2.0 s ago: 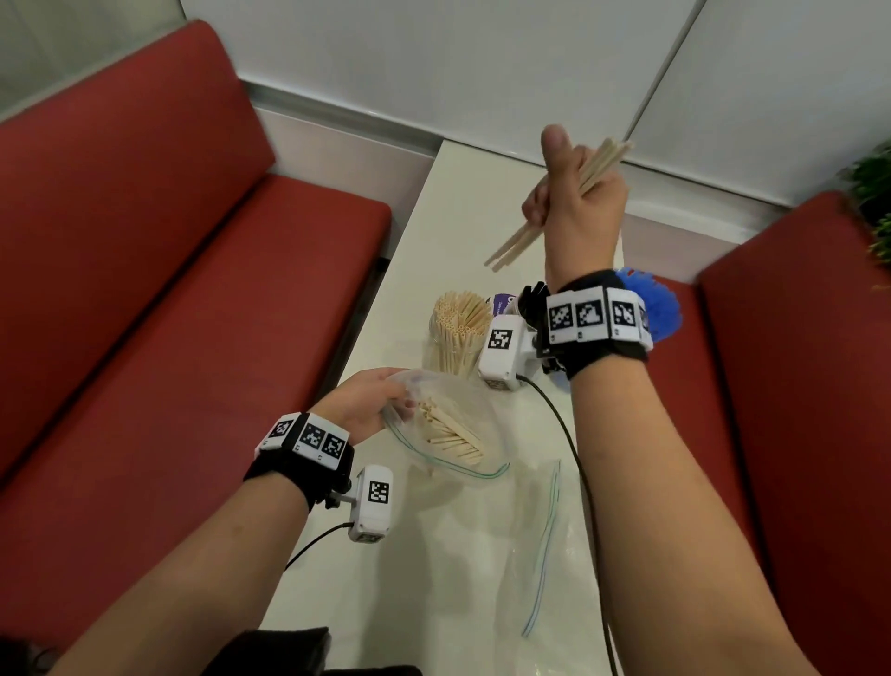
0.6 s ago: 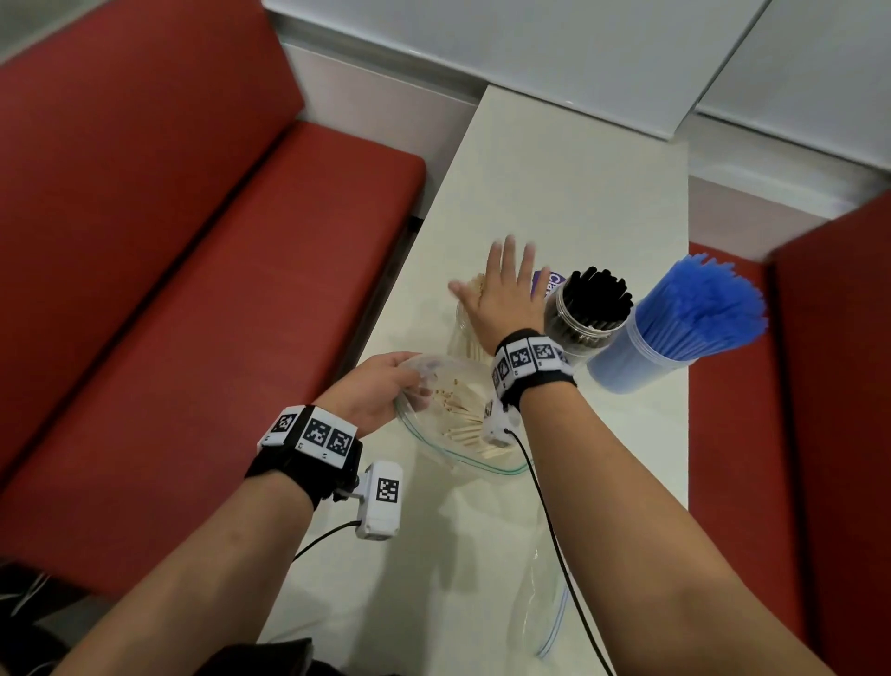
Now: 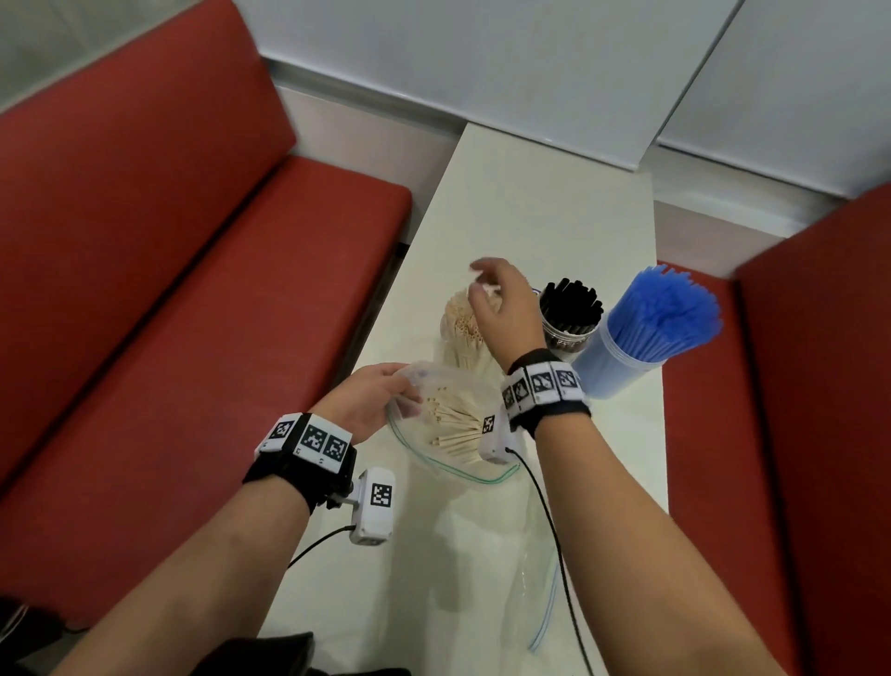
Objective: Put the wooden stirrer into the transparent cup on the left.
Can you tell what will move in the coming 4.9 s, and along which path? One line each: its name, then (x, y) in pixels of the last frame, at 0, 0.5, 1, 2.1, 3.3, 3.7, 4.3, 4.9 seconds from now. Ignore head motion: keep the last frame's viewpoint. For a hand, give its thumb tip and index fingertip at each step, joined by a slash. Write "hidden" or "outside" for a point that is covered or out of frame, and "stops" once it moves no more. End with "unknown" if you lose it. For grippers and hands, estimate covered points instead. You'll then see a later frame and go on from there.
bunch of wooden stirrers: hidden (446, 417) (453, 432) (476, 420) (554, 256) (558, 298) (558, 297) (547, 298)
left hand: (415, 392)/(425, 385) (425, 406)/(433, 389) (417, 410)/(429, 390) (422, 408)/(427, 388) (417, 397)/(426, 381) stops
right hand: (476, 286)/(469, 268) (446, 448)/(453, 390) (468, 442)/(452, 434) (459, 397)/(465, 395) (546, 223)/(543, 242) (561, 272)/(564, 276) (564, 279)/(569, 273) (542, 287)/(553, 280)

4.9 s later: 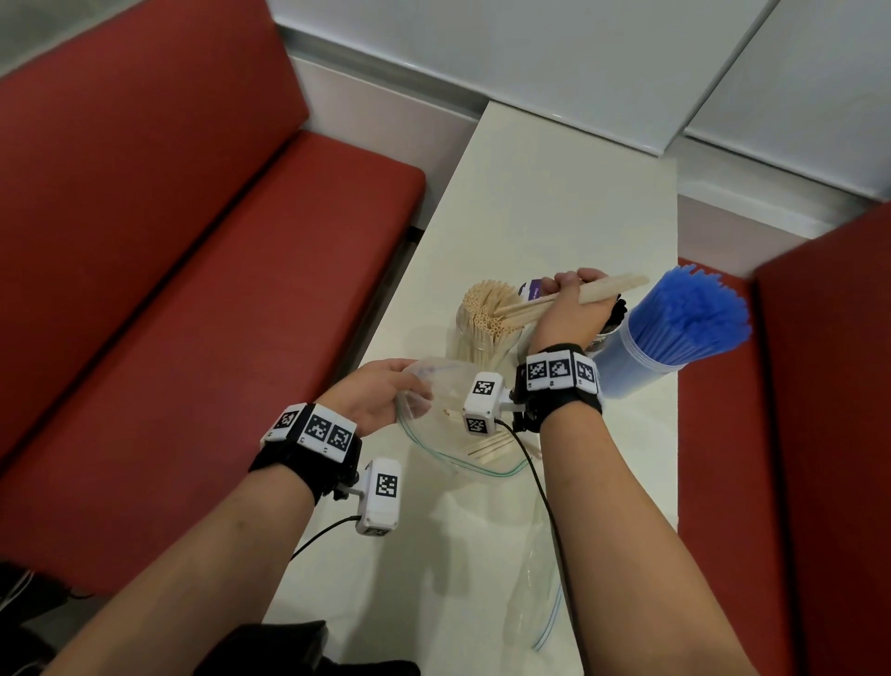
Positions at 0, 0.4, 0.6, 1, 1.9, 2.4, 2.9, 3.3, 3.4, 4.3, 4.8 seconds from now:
clear zip bag: (457, 422) (457, 422) (457, 422) (458, 422) (459, 423) (466, 442) (470, 440) (469, 455) (462, 450) (465, 430) (455, 427)
bunch of wooden stirrers: (571, 295) (562, 290) (545, 274) hidden hidden hidden hidden hidden hidden hidden hidden
bunch of wooden stirrers: hidden hidden hidden hidden hidden hidden (485, 436) (500, 441) (503, 440) (580, 296) (570, 298)
left hand: (426, 394)/(432, 379) (428, 395)/(439, 378) (427, 395)/(437, 379) (427, 396)/(436, 378) (430, 378)/(438, 385) (433, 382)/(452, 383) (429, 386)/(448, 389) (425, 402)/(445, 405) (423, 403)/(442, 405) (425, 374)/(439, 378) (419, 375)/(435, 380)
right hand: (566, 284)/(578, 277) (535, 287)/(539, 279) (534, 260)/(543, 245) (475, 301)/(489, 282) (500, 303)/(485, 281) (470, 472)/(467, 428) (482, 445)/(477, 446) (478, 437)/(481, 448) (484, 410)/(483, 430) (611, 276)/(616, 260) (597, 278)/(604, 272)

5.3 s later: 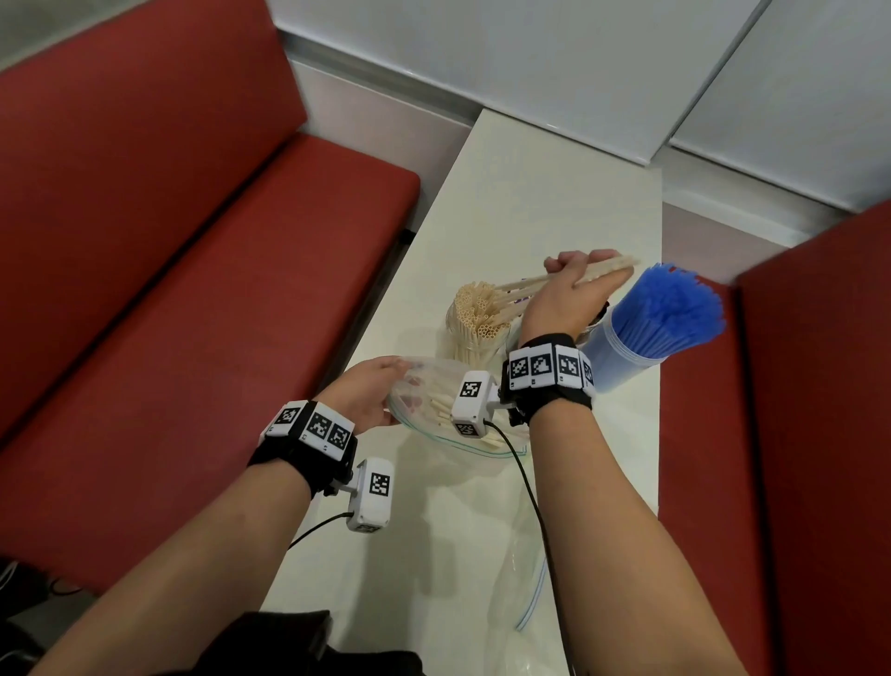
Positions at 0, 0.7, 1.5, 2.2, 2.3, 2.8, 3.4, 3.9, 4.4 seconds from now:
clear zip bag: (444, 415) (447, 413) (450, 412) (469, 431) (470, 429) (452, 442) (441, 438) stops
left hand: (412, 365)/(426, 369) (411, 364)/(425, 370) (414, 361)/(428, 367) (434, 381)/(451, 387) (434, 379)/(451, 386) (426, 388)/(443, 396) (415, 384)/(434, 388) (411, 384)/(426, 381) (400, 371)/(413, 367)
right hand: (585, 265)/(590, 257) (485, 255)/(490, 239) (491, 268)/(494, 246) (495, 457)/(504, 422) (501, 441)/(507, 414) (464, 470)/(456, 410) (450, 456)/(447, 444) (453, 455)/(452, 441) (442, 474)/(448, 476)

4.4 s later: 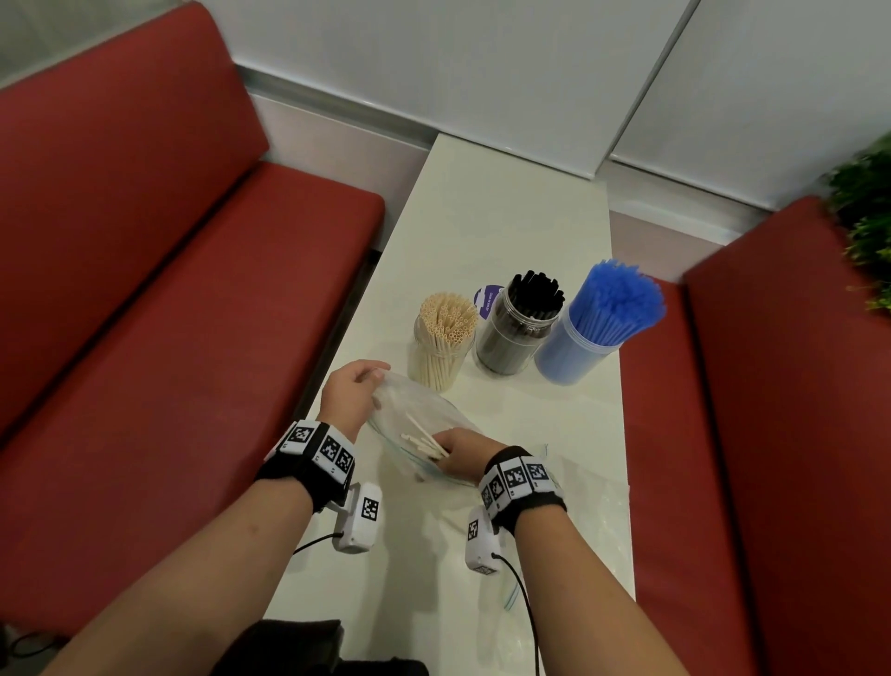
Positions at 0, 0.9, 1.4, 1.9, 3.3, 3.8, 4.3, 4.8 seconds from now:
clear zip bag: (422, 429) (420, 438) (432, 437) (443, 473) (439, 469) (414, 466) (435, 479) (425, 493)
bunch of wooden stirrers: (427, 442) (474, 379) (482, 335) (492, 278) hidden hidden hidden hidden
left hand: (377, 374)/(389, 369) (397, 393)/(409, 394) (417, 401)/(435, 400) (403, 396)/(419, 397) (405, 394)/(413, 392) (407, 429)/(421, 400) (420, 436)/(405, 452) (405, 475)/(391, 460)
right hand: (423, 466)/(429, 467) (452, 328)/(471, 369) (459, 288)/(469, 336) (470, 240)/(477, 272) (414, 312)/(444, 285) (425, 448)/(426, 445) (411, 484)/(416, 461) (432, 490)/(435, 480)

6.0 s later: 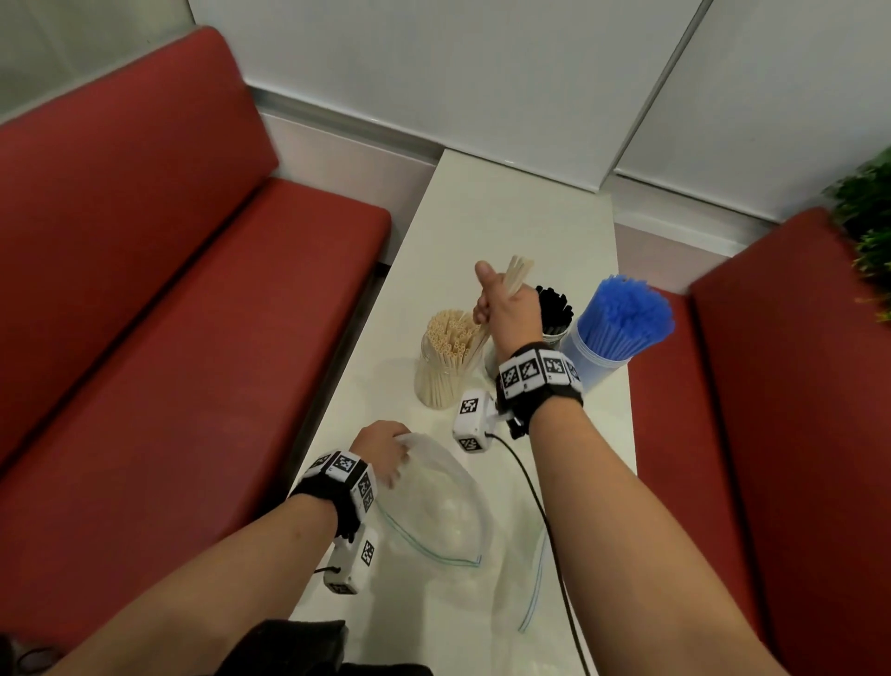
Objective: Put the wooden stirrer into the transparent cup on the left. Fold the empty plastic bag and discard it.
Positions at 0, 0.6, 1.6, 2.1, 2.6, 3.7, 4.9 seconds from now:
clear zip bag: (437, 505) (426, 509) (442, 470) (469, 472) (510, 445) (547, 363) (561, 426)
left hand: (391, 451)/(407, 458) (384, 449)/(403, 452) (409, 436)/(400, 447) (401, 443)/(388, 429) (512, 394)/(521, 385) (419, 259)/(468, 265) (473, 370)/(489, 300)
right hand: (479, 264)/(485, 300) (466, 285)/(469, 277) (475, 484)/(490, 473) (557, 469)/(556, 457) (563, 371)/(582, 360) (580, 434)/(551, 434) (716, 396)/(683, 408)

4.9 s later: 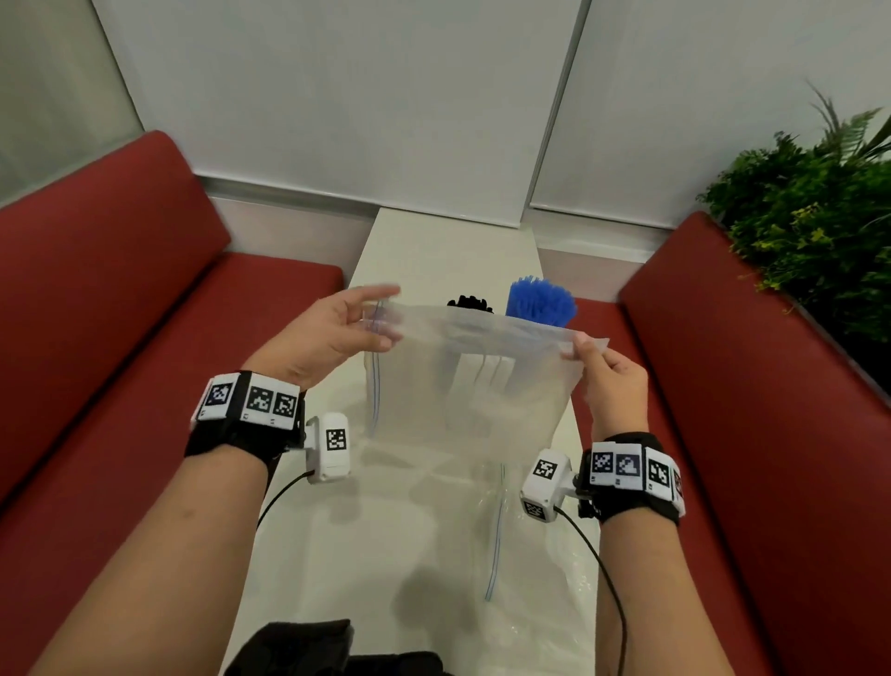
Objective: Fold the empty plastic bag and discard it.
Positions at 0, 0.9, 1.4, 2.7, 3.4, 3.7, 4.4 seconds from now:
clear zip bag: (471, 382) (430, 353) (488, 353) (584, 395) (528, 533) (521, 503) (392, 435)
clear zip bag: (536, 565) (536, 565) (536, 565) (536, 565) (545, 538) (536, 498) (413, 437)
left hand: (390, 346)/(395, 290) (474, 299)/(492, 250) (410, 331)/(419, 336) (509, 294)/(495, 282) (526, 541)/(476, 496) (498, 520)/(499, 505) (312, 402)/(364, 413)
right hand: (581, 336)/(565, 354) (461, 377)/(454, 366) (554, 335)/(543, 330) (612, 368)/(603, 367) (546, 550)/(594, 535) (539, 528)/(542, 523) (438, 421)/(421, 406)

